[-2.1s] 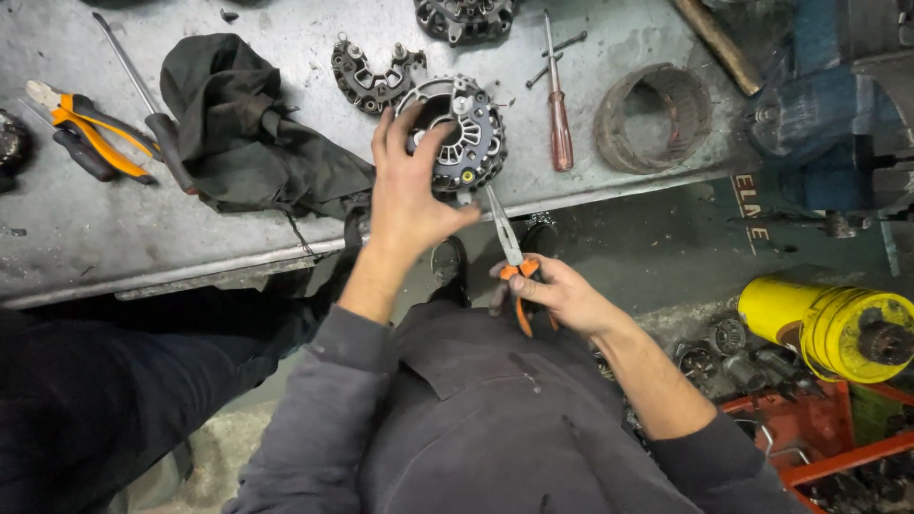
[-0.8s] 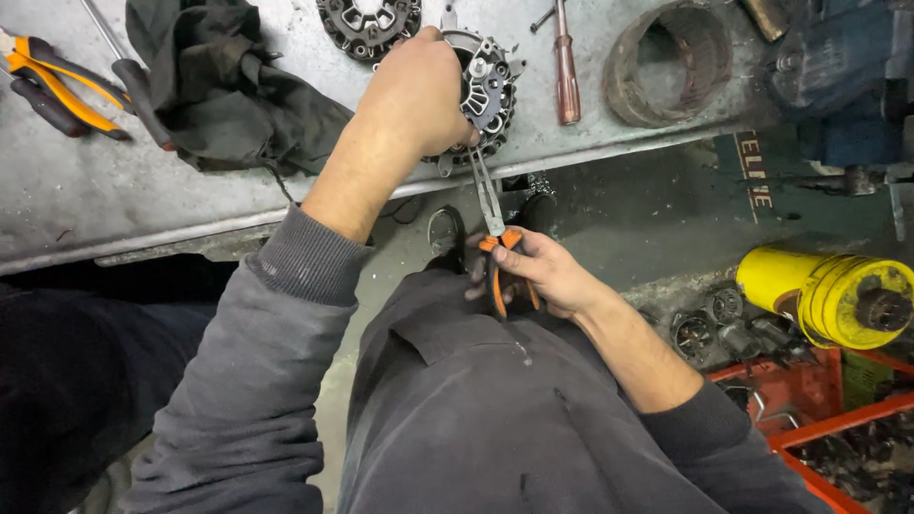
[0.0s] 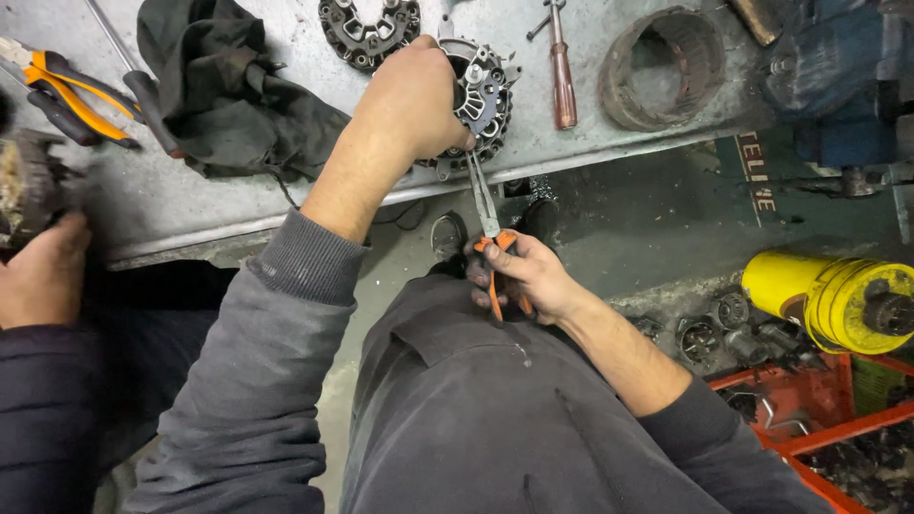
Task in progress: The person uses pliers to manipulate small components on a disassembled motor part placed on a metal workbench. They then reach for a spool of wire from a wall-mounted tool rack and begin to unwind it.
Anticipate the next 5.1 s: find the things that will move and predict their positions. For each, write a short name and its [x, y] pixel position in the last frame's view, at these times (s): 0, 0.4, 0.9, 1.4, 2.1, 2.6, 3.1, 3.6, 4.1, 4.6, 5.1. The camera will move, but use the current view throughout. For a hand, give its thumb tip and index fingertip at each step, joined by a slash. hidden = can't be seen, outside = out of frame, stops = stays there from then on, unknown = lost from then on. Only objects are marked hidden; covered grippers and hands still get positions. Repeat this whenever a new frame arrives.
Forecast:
orange-handled needle-nose pliers: [491, 228] [498, 229] [507, 241] [499, 234] [513, 219] [535, 201] [548, 233] [541, 239] [536, 232] [529, 221] [534, 220]
round alternator housing with dark rectifier plate: [460, 100] [457, 100] [461, 105] [458, 102] [457, 103] [458, 98] [461, 109] [457, 122] stops
left hand: [465, 146]/[442, 102] [465, 149]/[443, 105] [459, 120]/[444, 110] [467, 145]/[441, 107] [465, 144]/[442, 110] [467, 141]/[444, 108] [486, 124]/[454, 118] [479, 183]/[455, 124] [485, 152]/[448, 128] [459, 179]/[448, 126] [457, 182]/[448, 123]
right hand: [489, 247]/[470, 252] [497, 246]/[481, 253] [517, 259]/[489, 262] [503, 254]/[480, 252] [517, 239]/[503, 247] [544, 218]/[531, 227] [559, 250]/[527, 248] [544, 267]/[519, 257] [535, 256]/[518, 254] [530, 244]/[512, 243] [534, 242]/[517, 240]

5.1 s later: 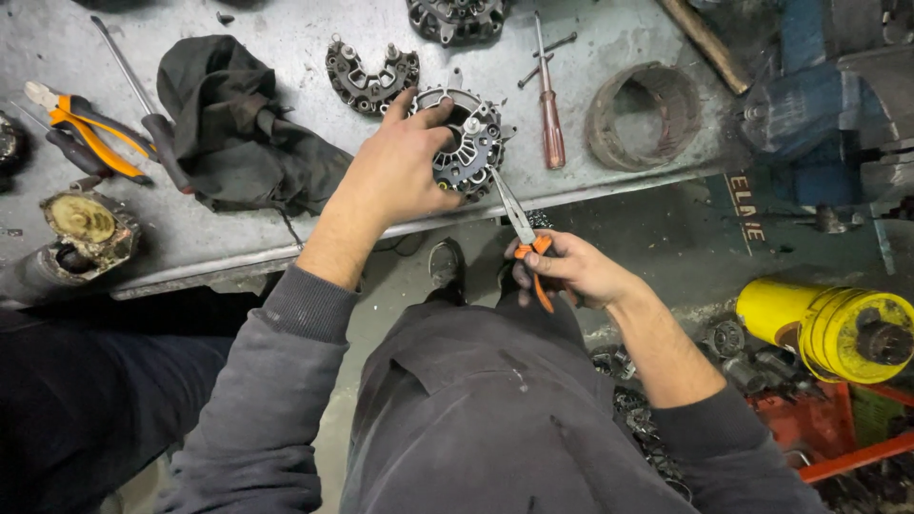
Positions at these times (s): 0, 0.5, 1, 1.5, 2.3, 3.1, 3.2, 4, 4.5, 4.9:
orange-handled needle-nose pliers: [527, 237] [540, 235] [537, 233] [536, 231] [537, 230] [546, 224] [545, 225] [545, 230] [527, 230] [520, 226]
left hand: [453, 200]/[444, 145] [448, 204]/[444, 142] [449, 201]/[444, 145] [452, 198]/[444, 142] [452, 198]/[444, 143] [476, 172]/[444, 146] [477, 164]/[446, 143] [474, 152]/[442, 125] [473, 156]/[434, 117] [469, 145]/[433, 114]
right hand: [527, 258]/[511, 257] [531, 258]/[534, 256] [530, 249]/[549, 224] [529, 251]/[546, 224] [530, 250]/[547, 225] [542, 246]/[566, 230] [539, 248]/[560, 231] [537, 256]/[546, 247] [533, 252]/[510, 251] [530, 248]/[506, 248]

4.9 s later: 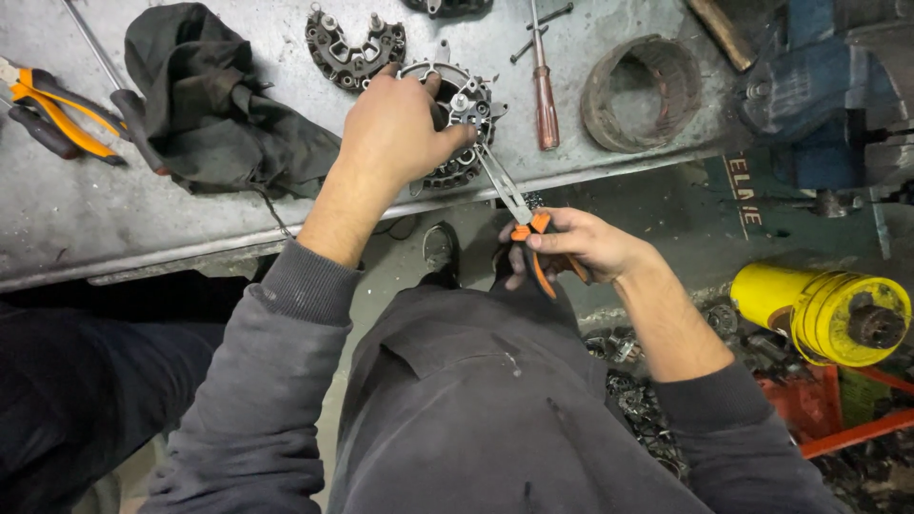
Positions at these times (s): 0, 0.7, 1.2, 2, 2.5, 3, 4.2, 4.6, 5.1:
orange-handled needle-nose pliers: [523, 217] [526, 214] [544, 190] [543, 223] [528, 239] [516, 231] [521, 227] [525, 223] [530, 230]
round alternator housing with dark rectifier plate: [441, 121] [439, 121] [437, 120] [433, 132] [435, 139] [437, 143] [439, 142] [438, 142] [445, 135]
left hand: [471, 133]/[433, 100] [474, 147]/[430, 110] [474, 145]/[434, 101] [435, 205]/[432, 137] [459, 174]/[429, 149] [463, 170]/[433, 143] [461, 169]/[432, 147] [463, 170]/[430, 149] [435, 199]/[437, 142]
right hand: [533, 240]/[508, 239] [535, 235]/[512, 240] [560, 209]/[544, 220] [553, 251]/[526, 248] [537, 263]/[512, 260] [526, 252]/[501, 255] [531, 247]/[513, 253] [537, 239]/[519, 249] [542, 252]/[510, 250]

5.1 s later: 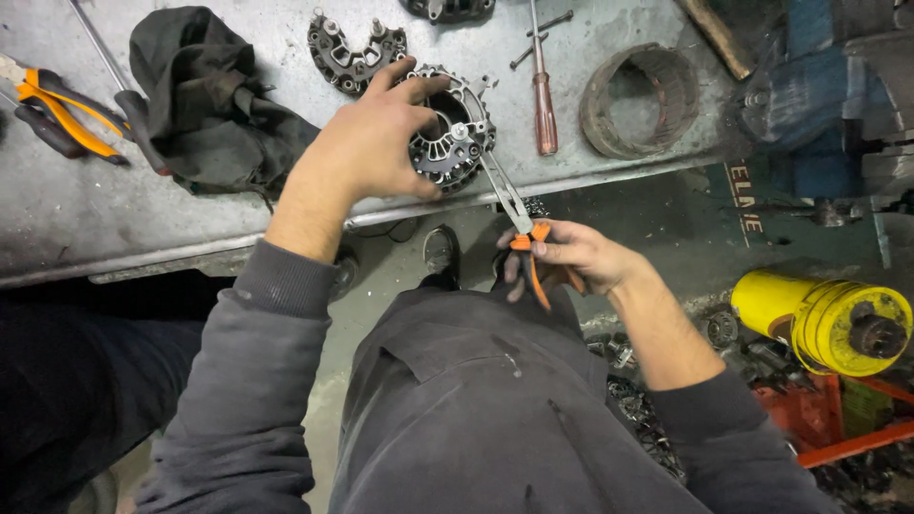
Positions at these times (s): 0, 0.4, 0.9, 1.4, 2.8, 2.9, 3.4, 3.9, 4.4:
orange-handled needle-nose pliers: [524, 226] [508, 229] [504, 229] [486, 228] [505, 233] [504, 231] [501, 244] [490, 234] [465, 233]
left hand: [430, 192]/[433, 135] [449, 195]/[428, 147] [450, 193]/[431, 145] [450, 192]/[431, 145] [451, 190]/[430, 141] [452, 189]/[432, 139] [455, 190]/[433, 141] [438, 203]/[434, 140] [441, 201]/[433, 135]
right hand: [536, 247]/[504, 246] [513, 256]/[486, 249] [506, 253]/[483, 249] [475, 249]/[471, 242] [504, 256]/[483, 246] [507, 254]/[483, 246] [505, 269]/[483, 261] [484, 258]/[469, 250] [446, 258]/[450, 254]

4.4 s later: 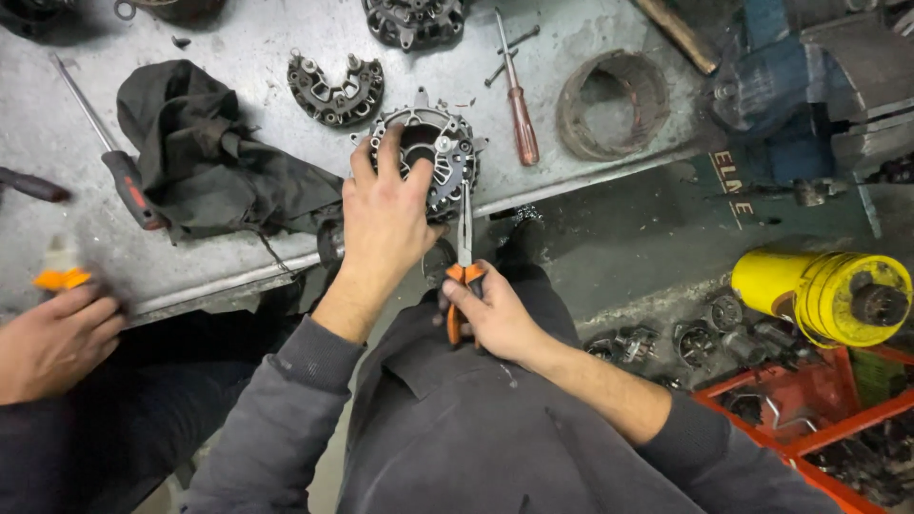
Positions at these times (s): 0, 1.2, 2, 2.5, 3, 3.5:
orange-handled needle-nose pliers: [464, 260] [500, 266] [536, 239] [498, 132] [497, 59] [497, 59]
round alternator housing with dark rectifier plate: [424, 161] [431, 169] [433, 175] [430, 173] [417, 152] [403, 150]
left hand: [438, 230]/[425, 169] [412, 226]/[425, 180] [427, 245]/[429, 170] [432, 241]/[395, 157] [372, 133]/[364, 126] [360, 134]/[342, 144]
right hand: [448, 285]/[452, 279] [504, 291]/[486, 279] [535, 274]/[522, 241] [517, 203]/[532, 120] [475, 185]/[481, 135] [504, 200]/[514, 163]

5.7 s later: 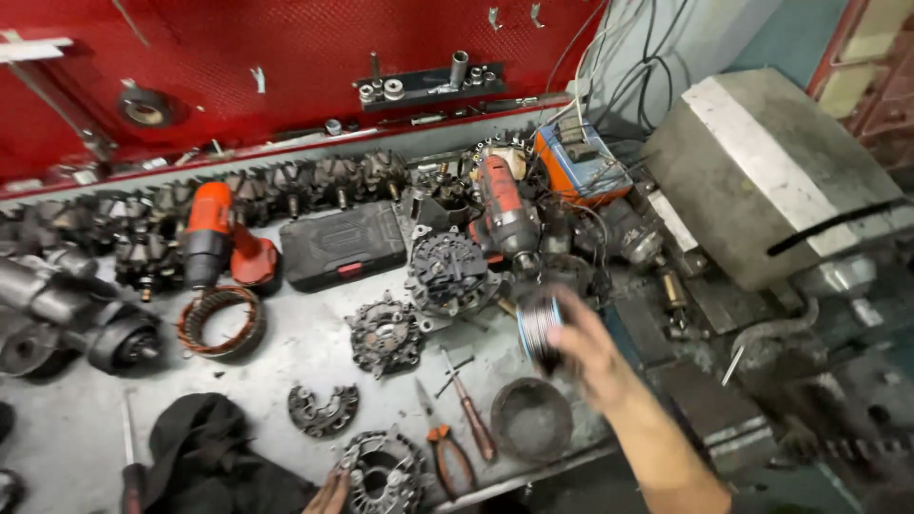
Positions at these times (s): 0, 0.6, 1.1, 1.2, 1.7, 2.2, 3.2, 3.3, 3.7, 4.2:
round alternator housing with dark rectifier plate: hidden [420, 433] [434, 455] stops
blue spool of solder wire: [544, 331] [479, 481] outside outside outside outside outside outside outside outside
right hand: [556, 331]/[537, 296] [460, 511]/[482, 446] outside outside outside outside outside outside outside outside

